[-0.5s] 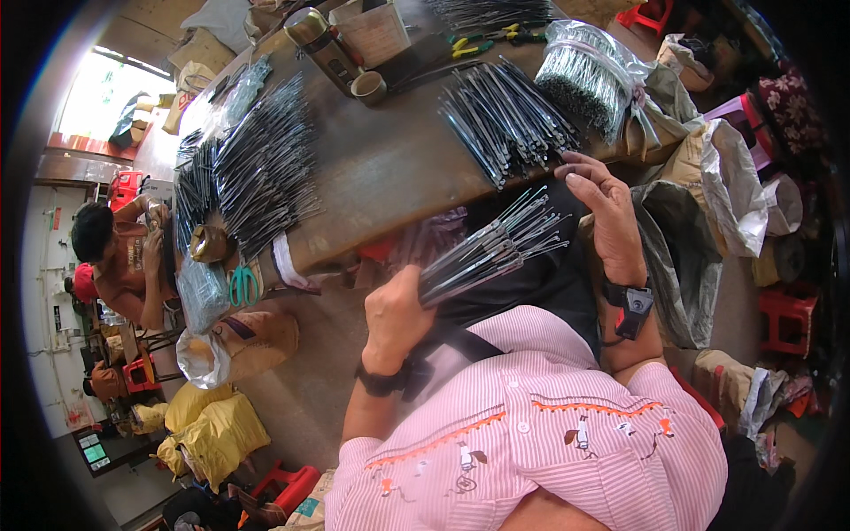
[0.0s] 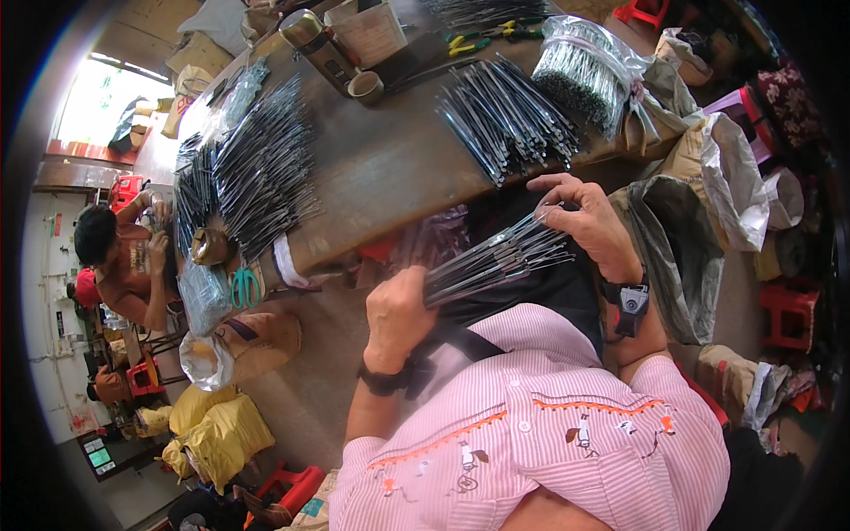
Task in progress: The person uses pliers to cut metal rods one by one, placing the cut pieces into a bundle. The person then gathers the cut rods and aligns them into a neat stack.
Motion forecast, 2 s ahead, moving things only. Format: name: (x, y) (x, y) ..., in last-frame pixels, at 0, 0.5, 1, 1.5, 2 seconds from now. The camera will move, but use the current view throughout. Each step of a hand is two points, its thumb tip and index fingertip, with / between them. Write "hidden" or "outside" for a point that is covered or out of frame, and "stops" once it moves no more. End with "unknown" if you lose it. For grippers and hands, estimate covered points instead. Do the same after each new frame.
right hand: (544, 216)/(539, 215) (552, 204)/(548, 198) (552, 203)/(545, 192) (543, 208)/(540, 199) (580, 196)/(576, 190)

